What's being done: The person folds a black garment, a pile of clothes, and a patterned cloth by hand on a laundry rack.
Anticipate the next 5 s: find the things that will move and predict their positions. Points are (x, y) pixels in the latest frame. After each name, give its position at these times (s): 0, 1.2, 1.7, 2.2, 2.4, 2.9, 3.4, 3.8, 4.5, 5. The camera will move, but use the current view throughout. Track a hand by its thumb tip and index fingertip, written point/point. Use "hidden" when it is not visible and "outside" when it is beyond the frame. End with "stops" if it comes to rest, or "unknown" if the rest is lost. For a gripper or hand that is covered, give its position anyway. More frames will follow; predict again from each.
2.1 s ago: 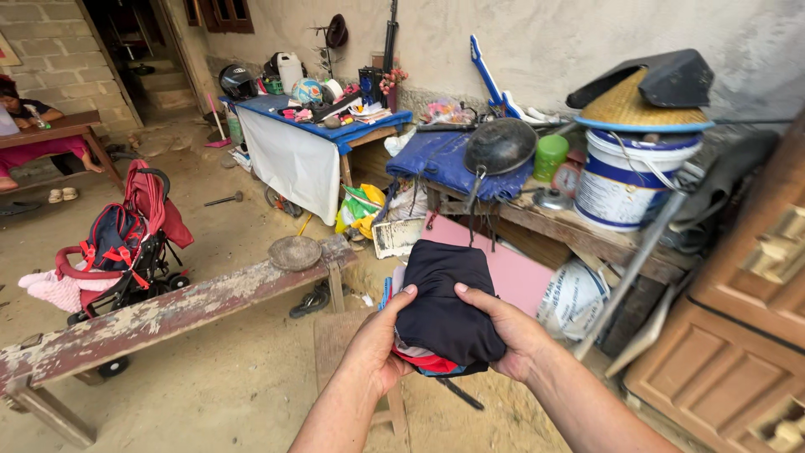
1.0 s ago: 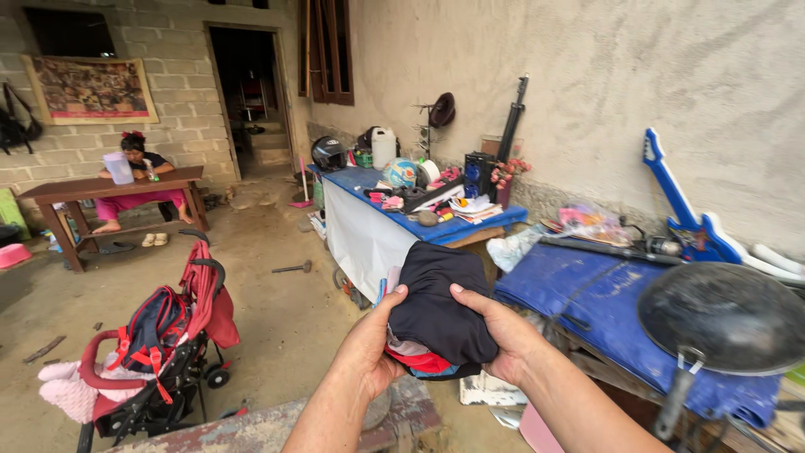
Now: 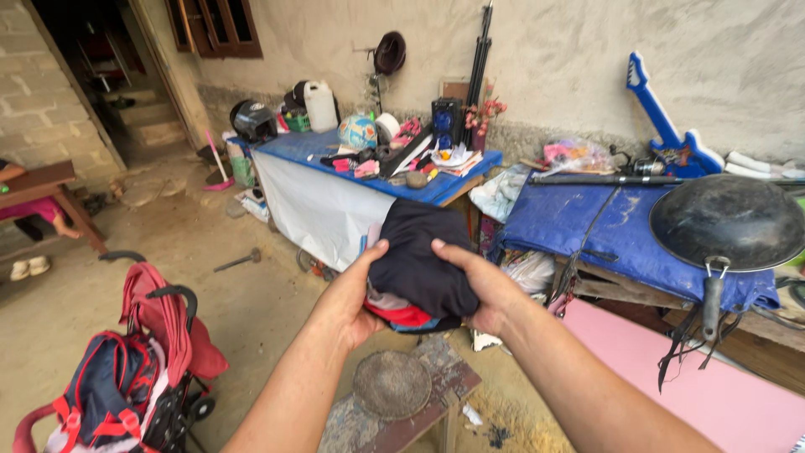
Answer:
black-topped stack of folded clothes: (421, 264) (226, 342) (65, 408) (18, 430) (14, 439) (49, 449) outside outside outside outside
left hand: (384, 244)/(404, 257) (181, 345)/(202, 354) (18, 433)/(57, 433) outside outside (11, 452)/outside outside outside outside outside
right hand: (436, 246)/(420, 255) (240, 320)/(230, 337) (86, 397)/(83, 410) (36, 425)/(34, 429) (26, 435)/(31, 440) (47, 438)/(64, 439) outside outside outside outside

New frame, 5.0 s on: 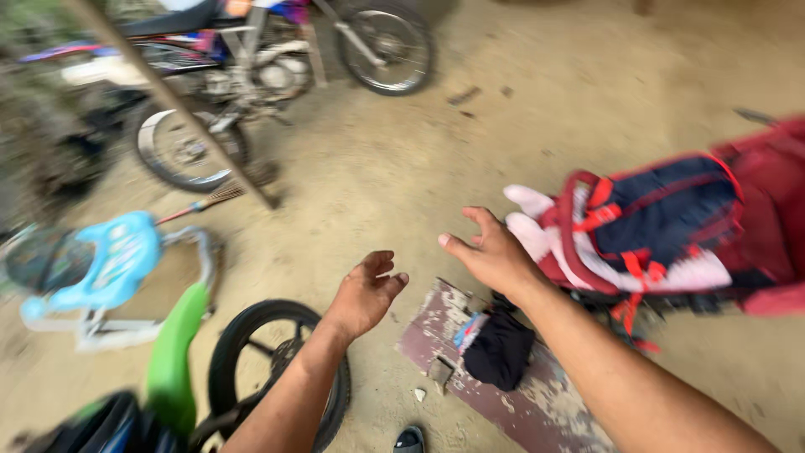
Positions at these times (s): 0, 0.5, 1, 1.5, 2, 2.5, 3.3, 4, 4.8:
left hand: (404, 275)/(388, 253) outside unknown
right hand: (443, 240)/(467, 210) outside unknown

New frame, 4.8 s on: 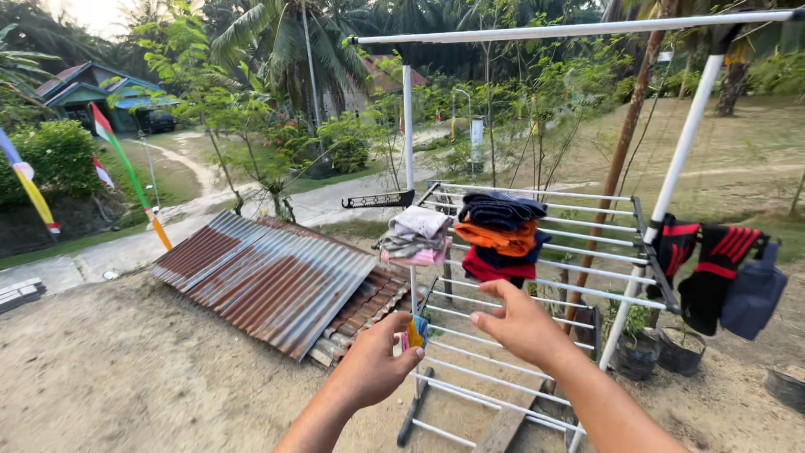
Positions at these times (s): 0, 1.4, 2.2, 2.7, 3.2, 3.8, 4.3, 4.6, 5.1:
white and pink patterned folded cloths: (416, 235) (416, 230) (419, 153) (512, 178) (499, 188) (493, 186) (487, 179) (484, 164) (490, 174)
navy, orange and red clothes stack: (502, 235) (502, 235) (502, 235) (502, 235) (510, 266) (499, 254) (493, 243) (480, 222) (491, 248)
left hand: (422, 349)/(412, 317) (412, 260)/(420, 221) (417, 177)/(419, 148) (502, 189)/(510, 175) (498, 223)/(513, 192) (498, 216)/(502, 190) (487, 209)/(493, 183) (486, 201)/(495, 171) (501, 224)/(516, 183)
right hand: (473, 319)/(481, 288) (447, 228)/(442, 245) (451, 145)/(433, 162) (558, 188)/(557, 204) (547, 296)/(532, 298) (534, 280)/(524, 282) (523, 272)/(523, 266) (524, 247)/(520, 235) (533, 274)/(541, 258)

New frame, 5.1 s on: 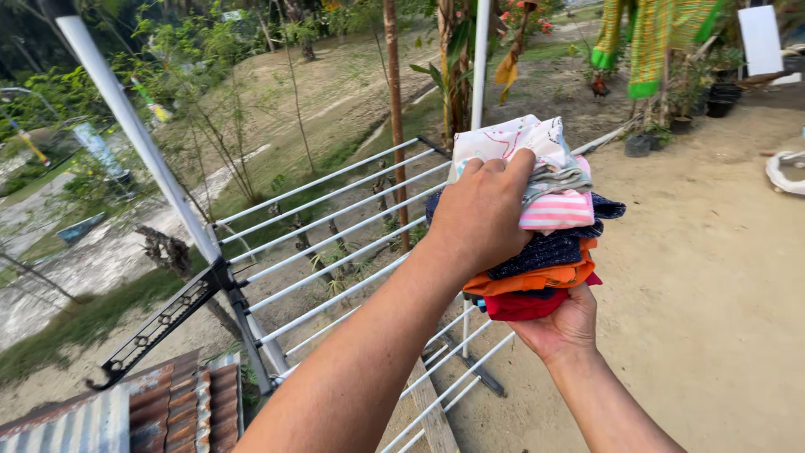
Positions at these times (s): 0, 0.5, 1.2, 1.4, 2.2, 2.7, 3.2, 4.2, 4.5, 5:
white and pink patterned folded cloths: (528, 174) outside outside outside hidden hidden hidden outside outside outside
navy, orange and red clothes stack: (535, 262) outside outside outside hidden hidden hidden hidden outside outside
left hand: (524, 228)/(520, 169) outside outside unknown
right hand: (567, 256)/(528, 235) outside outside unknown

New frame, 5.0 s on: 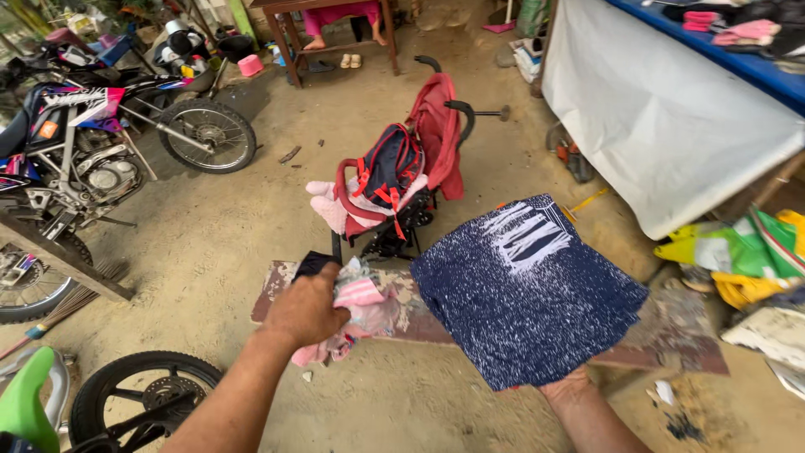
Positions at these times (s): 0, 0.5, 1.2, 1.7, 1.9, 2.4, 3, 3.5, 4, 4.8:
white and pink patterned folded cloths: (355, 306) (390, 321) (352, 295) (352, 304) (352, 304) (352, 304) (352, 304) hidden hidden hidden
navy, orange and red clothes stack: (528, 292) (505, 313) (495, 351) (456, 335) (447, 345) (429, 341) (422, 331) (422, 331) hidden hidden
left hand: (339, 313)/(335, 273) (369, 298)/(372, 270) (333, 292)/(347, 270) (419, 260)/(419, 233) (422, 281)/(427, 251) (409, 298)/(422, 282) (413, 279)/(420, 263) (534, 218)/(553, 189) outside unknown
right hand: (554, 290)/(523, 278) (506, 258)/(493, 252) (476, 276)/(473, 272) (459, 295)/(456, 294) (454, 303)/(451, 303) (438, 329)/(439, 338) (465, 274)/(465, 276) (649, 262)/(653, 258) unknown

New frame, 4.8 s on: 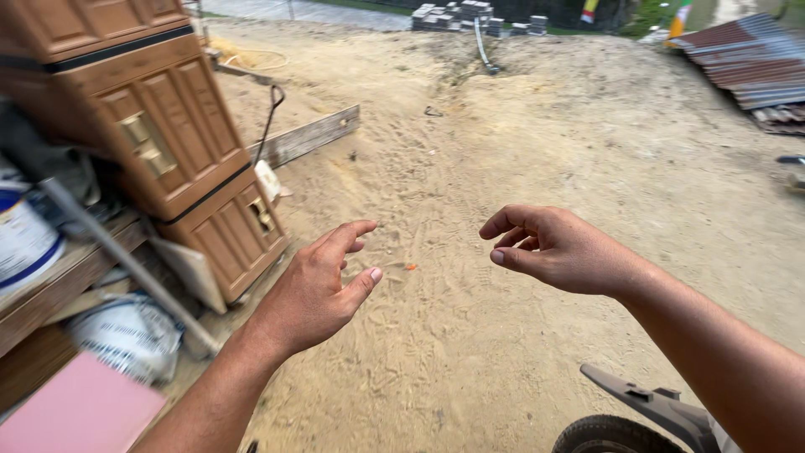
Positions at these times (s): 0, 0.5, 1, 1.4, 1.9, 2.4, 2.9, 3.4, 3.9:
left hand: (378, 273)/(372, 225) (487, 134)/(495, 111) (591, 62)/(602, 48) (673, 31)/(687, 16) (771, 8)/outside outside outside outside outside/(801, 107)
right hand: (493, 251)/(482, 234) (564, 143)/(568, 138) (659, 65)/(663, 64) (729, 36)/(735, 36) outside outside outside outside outside

